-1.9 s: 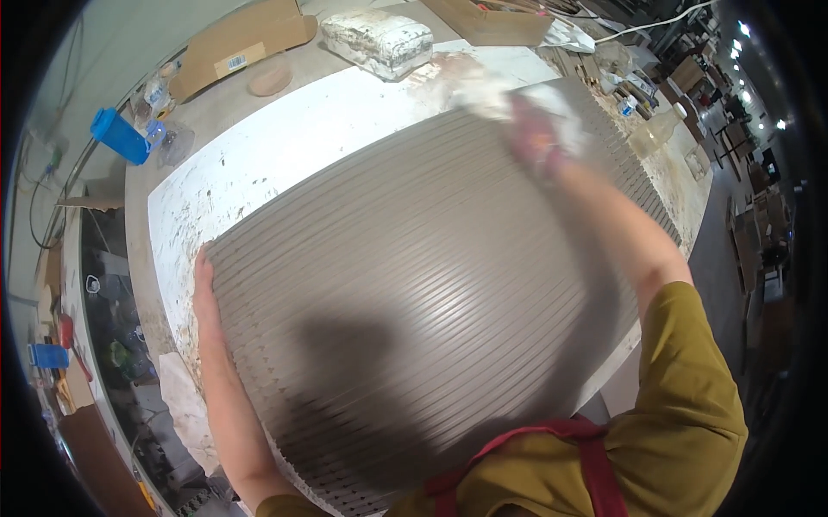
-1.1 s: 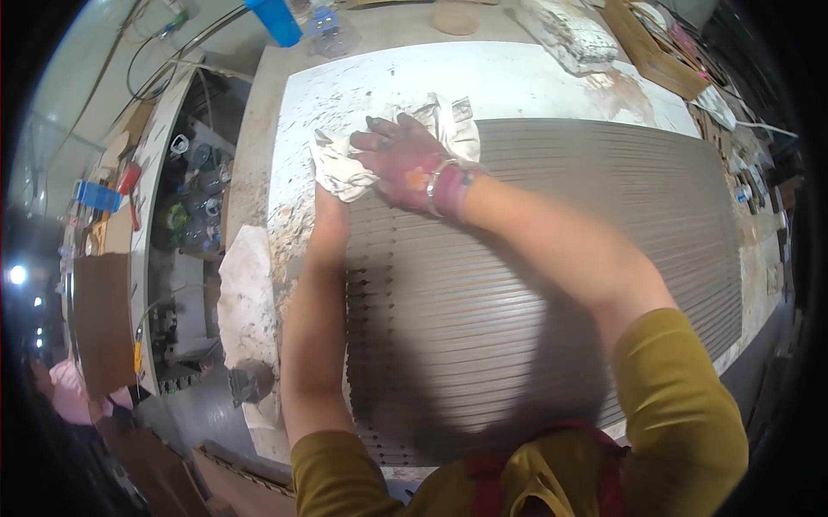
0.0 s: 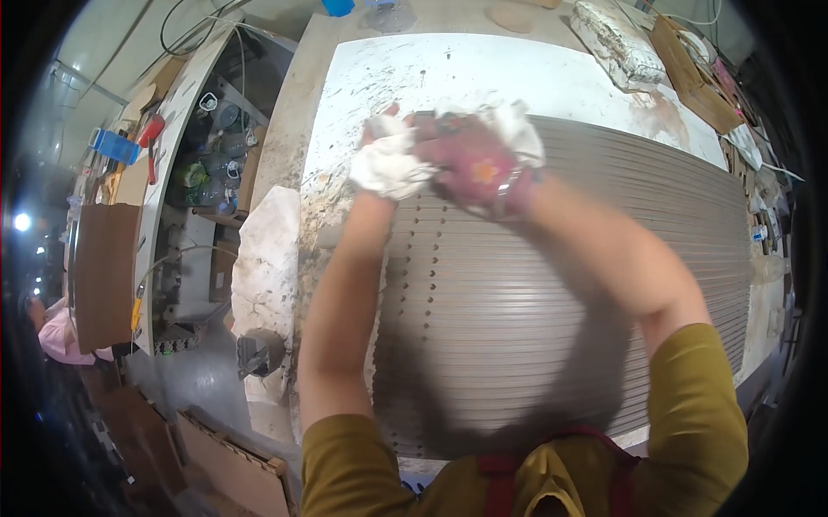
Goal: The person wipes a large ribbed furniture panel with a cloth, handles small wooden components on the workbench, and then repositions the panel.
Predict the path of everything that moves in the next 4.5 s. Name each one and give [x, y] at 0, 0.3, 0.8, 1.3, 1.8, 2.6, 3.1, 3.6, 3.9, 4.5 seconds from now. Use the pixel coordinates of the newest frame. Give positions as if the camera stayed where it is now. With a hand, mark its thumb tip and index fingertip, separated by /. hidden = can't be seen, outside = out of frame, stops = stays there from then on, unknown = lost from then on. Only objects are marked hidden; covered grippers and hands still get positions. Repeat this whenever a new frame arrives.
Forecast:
white cloth: [433, 153] [451, 149] [420, 153] [509, 157] [673, 176] [596, 150] [622, 156] [715, 188] [729, 191] [740, 220]
left hand: [365, 119]/[401, 106] [367, 115]/[403, 104] [394, 127]/[412, 109] [391, 122]/[408, 113] [398, 118]/[417, 112] [405, 91]/[398, 78] [514, 125]/[496, 116] [509, 120]/[493, 113] [507, 119]/[489, 117] [515, 119]/[498, 115]
right hand: [436, 176]/[416, 156] [461, 173]/[444, 165] [430, 182]/[406, 167] [533, 186]/[505, 169] [668, 195]/[660, 173] [571, 154]/[568, 135] [593, 155]/[597, 140] [699, 178]/[697, 170] [723, 184]/[722, 176] [735, 215]/[735, 205]

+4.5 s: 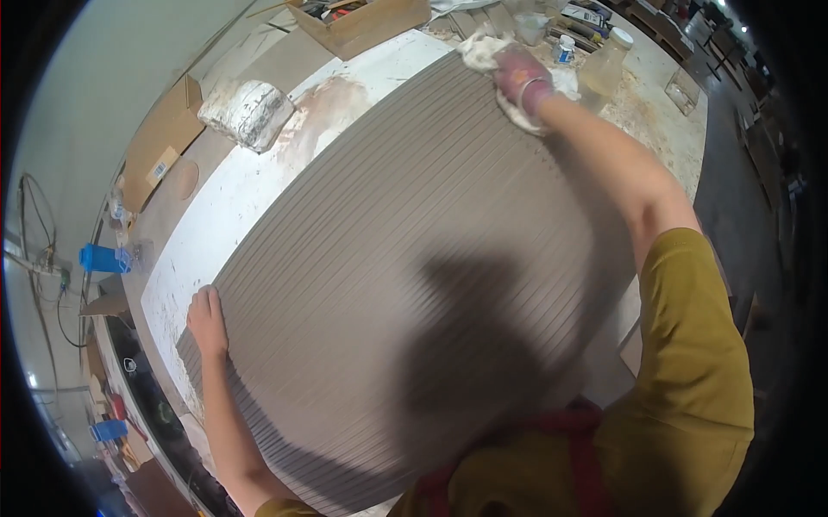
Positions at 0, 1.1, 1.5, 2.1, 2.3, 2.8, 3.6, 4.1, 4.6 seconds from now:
white cloth: [507, 75] [589, 143] [551, 147] [543, 151] [560, 136] [594, 124] [601, 131] [605, 135] [430, 319]
left hand: [212, 294]/[211, 292] [305, 334]/[279, 304] [300, 339]/[273, 310] stops
right hand: [493, 80]/[486, 70] [584, 139]/[577, 128] [546, 168]/[538, 151] [546, 162]/[535, 145] [549, 156]/[543, 143] [575, 124]/[571, 117] [583, 124]/[578, 111] [592, 119]/[590, 108] [428, 364]/[411, 341]

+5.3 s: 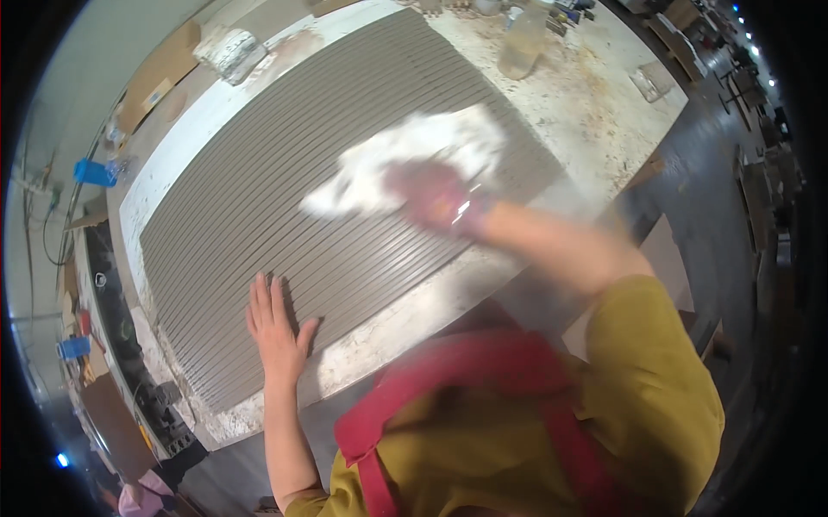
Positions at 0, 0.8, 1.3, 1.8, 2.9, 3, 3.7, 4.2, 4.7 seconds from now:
white cloth: [408, 158] [508, 116] [530, 107] [310, 230] [264, 334] [368, 260] [444, 203] [524, 175] [586, 149]
left hand: [318, 320]/[274, 281] [316, 307]/[281, 271] [322, 298]/[289, 261] [201, 389]/[201, 376] [244, 394]/[204, 376] [247, 389]/[204, 368] [297, 368]/[249, 331] [313, 351]/[269, 308] [363, 336]/[329, 284]
right hand: [410, 198]/[392, 185] [496, 129]/[488, 118] [542, 110]/[530, 83] [324, 269]/[293, 235] [291, 370]/[261, 351] [366, 309]/[350, 277] [416, 238]/[424, 206] [486, 201]/[488, 174] [581, 141]/[577, 126]

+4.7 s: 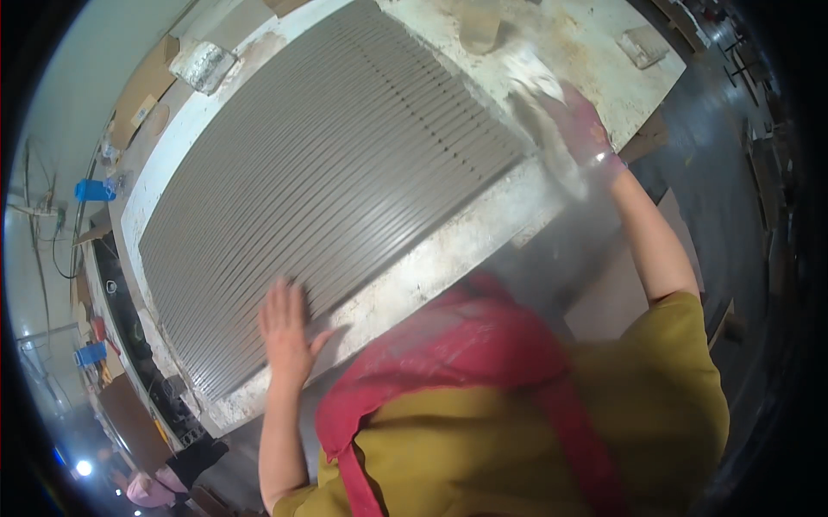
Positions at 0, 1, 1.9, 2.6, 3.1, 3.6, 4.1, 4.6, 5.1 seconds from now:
white cloth: [543, 116] [480, 127] [533, 83] [553, 129] [565, 116] [562, 131] [560, 118] [606, 139] [519, 110]
clear plastic bottle of yellowish liquid: [479, 25] [479, 25] [479, 25] [479, 25] [528, 42] [536, 49] [542, 60] [490, 21] [490, 21]
right hand: [534, 108]/[531, 91] [508, 144]/[490, 140] [537, 60]/[537, 54] [588, 136]/[573, 125] [595, 134]/[583, 125] [593, 137]/[579, 129] [593, 129]/[582, 121] [643, 144]/[625, 127] [521, 132]/[518, 121]

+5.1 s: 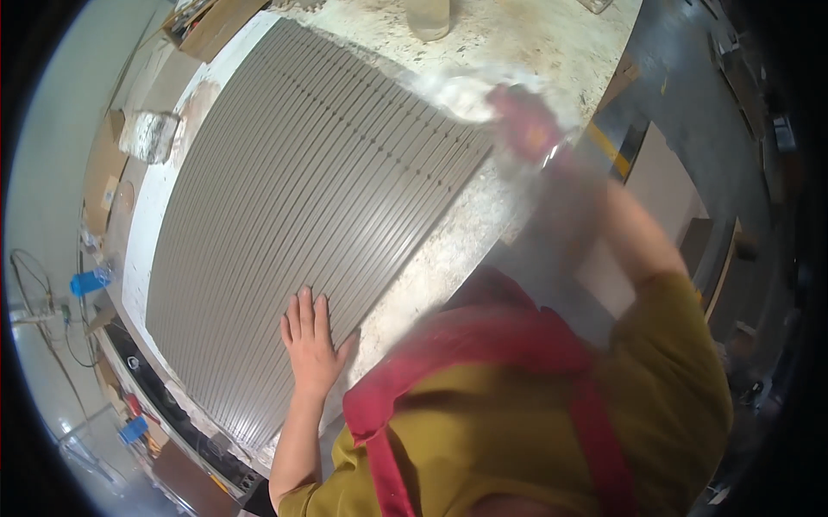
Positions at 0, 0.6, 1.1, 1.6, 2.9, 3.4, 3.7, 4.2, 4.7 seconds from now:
large ribbed gray-brown panel: [298, 213] [298, 213] [298, 213] [298, 213] [298, 213] [298, 213] [298, 213] [294, 241] [323, 247]
white cloth: [479, 101] [424, 135] [406, 185] [360, 223] [448, 145] [534, 72] stops
left hand: [356, 342]/[322, 297] [351, 334]/[321, 294] [351, 331]/[322, 290] [338, 351]/[295, 320] [342, 349]/[298, 319] [342, 347]/[304, 321] [360, 376]/[355, 368] [349, 362]/[356, 356] [361, 410]/[359, 400]
right hand: [487, 121]/[482, 109] [436, 171]/[436, 166] [438, 206]/[419, 195] [380, 230]/[375, 223] [459, 170]/[440, 149] [318, 116]/[283, 95] [235, 92]/[222, 80] [229, 111]/[247, 94] [282, 143]/[307, 119]

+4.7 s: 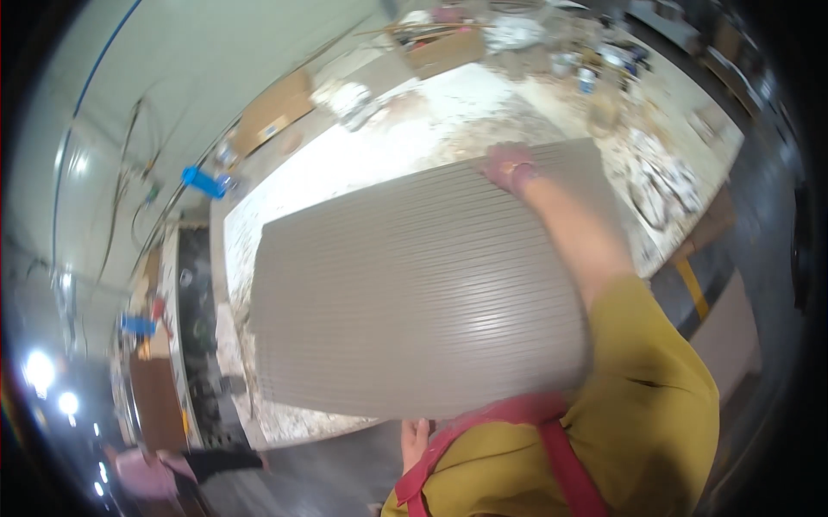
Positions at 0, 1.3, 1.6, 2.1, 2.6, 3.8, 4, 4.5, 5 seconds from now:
large ribbed gray-brown panel: [433, 284] [512, 252] [512, 267] [417, 279] [416, 289] [424, 268] [432, 268] [449, 263] [447, 279]
left hand: [421, 422]/[420, 414] [379, 254]/[383, 261] [408, 319]/[400, 294] [311, 311]/[304, 312] [303, 308]/[284, 314] [313, 255]/[303, 272] [335, 228]/[322, 243] [367, 180]/[355, 190] [322, 310]/[333, 313]
right hand: [472, 165]/[491, 159] [632, 230]/[648, 230] [635, 244]/[654, 244] [533, 412]/[552, 372] [523, 416]/[519, 389] [526, 305]/[514, 320] [542, 303]/[528, 323] [513, 296]/[505, 320] [528, 301]/[513, 324]

